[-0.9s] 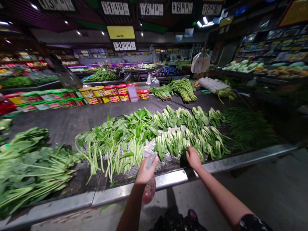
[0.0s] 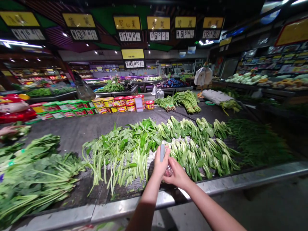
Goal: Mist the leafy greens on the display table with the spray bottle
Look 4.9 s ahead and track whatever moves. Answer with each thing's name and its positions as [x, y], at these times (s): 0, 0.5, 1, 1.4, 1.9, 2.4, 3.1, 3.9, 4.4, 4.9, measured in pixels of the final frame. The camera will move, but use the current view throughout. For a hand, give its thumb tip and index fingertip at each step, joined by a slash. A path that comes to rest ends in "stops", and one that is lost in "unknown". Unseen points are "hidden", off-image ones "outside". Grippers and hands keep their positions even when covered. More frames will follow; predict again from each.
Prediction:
pink spray bottle with grey trigger: [167, 168] [176, 154] [184, 159] [188, 160] [201, 163] [208, 175] [218, 182] [213, 181] [201, 156] [198, 155]
left hand: [168, 149]/[168, 147] [182, 169]/[174, 149] [191, 175]/[178, 153] [196, 176]/[182, 154] [176, 163]/[171, 153] [162, 174]/[163, 170] [161, 174]/[161, 170] stops
right hand: [162, 178]/[164, 157] [176, 159]/[177, 143] [182, 146]/[180, 138] [186, 146]/[184, 140] [195, 148]/[194, 141] [197, 155]/[194, 149] [206, 164]/[203, 162] [203, 164]/[198, 154] [192, 139]/[192, 133] [189, 141]/[187, 137]

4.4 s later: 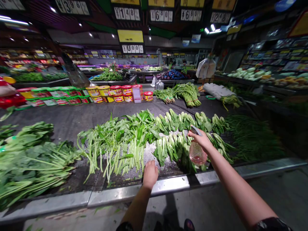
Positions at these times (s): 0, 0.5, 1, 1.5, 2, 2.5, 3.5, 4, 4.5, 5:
pink spray bottle with grey trigger: [197, 150] [194, 149] [191, 156] [188, 159] [185, 163] [171, 164] [146, 182] [157, 187] [164, 187] [168, 198]
left hand: [155, 166]/[155, 161] [155, 166]/[155, 162] [155, 167]/[155, 162] [147, 165]/[148, 163] [132, 171]/[134, 170] [130, 173]/[132, 172] stops
right hand: [190, 133]/[190, 127] [186, 135]/[185, 130] [180, 141]/[179, 139] [177, 143]/[175, 135] [173, 145]/[172, 143] [158, 146]/[160, 146] [138, 161]/[138, 157] [147, 164]/[149, 158] [155, 165]/[155, 162] [154, 176]/[155, 176]

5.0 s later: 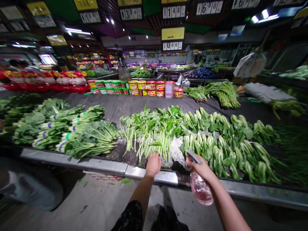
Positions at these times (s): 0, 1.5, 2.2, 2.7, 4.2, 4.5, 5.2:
pink spray bottle with grey trigger: [201, 184] [179, 176] [164, 164] [157, 163] [129, 165] [134, 153] [130, 155]
left hand: [160, 157]/[160, 156] [141, 156]/[139, 160] [131, 154]/[130, 158] [120, 155]/[119, 158] [117, 152]/[117, 156] stops
right hand: [187, 161]/[188, 162] [169, 153]/[169, 150] [158, 145]/[159, 142] [156, 145]/[153, 139] [129, 143]/[133, 142] [131, 137]/[132, 135] [128, 140]/[129, 137]

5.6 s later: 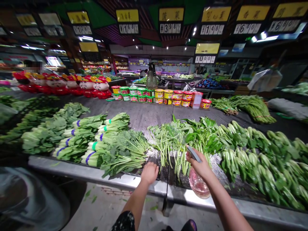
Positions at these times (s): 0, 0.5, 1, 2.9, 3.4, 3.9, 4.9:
pink spray bottle with grey trigger: [198, 179] [197, 182] [198, 193] [199, 215] [194, 187] [194, 190] [194, 170]
right hand: [188, 157]/[186, 156] [188, 163]/[182, 154] [186, 165]/[184, 165] [185, 185]/[184, 185] [185, 167]/[181, 160] [183, 165]/[183, 164] [192, 149]/[191, 146]

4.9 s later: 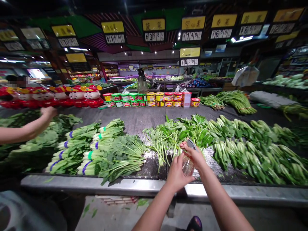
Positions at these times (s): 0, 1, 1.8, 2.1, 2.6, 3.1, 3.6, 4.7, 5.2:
pink spray bottle with grey trigger: [188, 163] [193, 172] [200, 176] [200, 175] [200, 173] [198, 167] [215, 167] [242, 172] [247, 174]
left hand: [195, 180]/[185, 154] [202, 189]/[188, 162] [209, 197]/[194, 165] [209, 197]/[193, 163] [208, 195]/[192, 158] [208, 188]/[190, 153] [226, 188]/[200, 153] [259, 197]/[225, 154] [266, 201]/[229, 157]

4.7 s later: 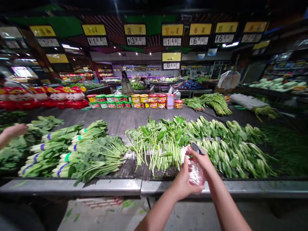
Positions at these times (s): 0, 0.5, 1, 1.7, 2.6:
pink spray bottle with grey trigger: [196, 170] [198, 172] [206, 173] [211, 175] [221, 179]
left hand: [204, 192]/[185, 155] [208, 195]/[189, 157] [216, 197]/[196, 156] [223, 201]/[200, 158] [233, 207]/[207, 160]
right hand: [189, 149]/[188, 148] [192, 153]/[191, 147] [199, 152]/[198, 149] [205, 154]/[204, 148] [215, 155]/[213, 149]

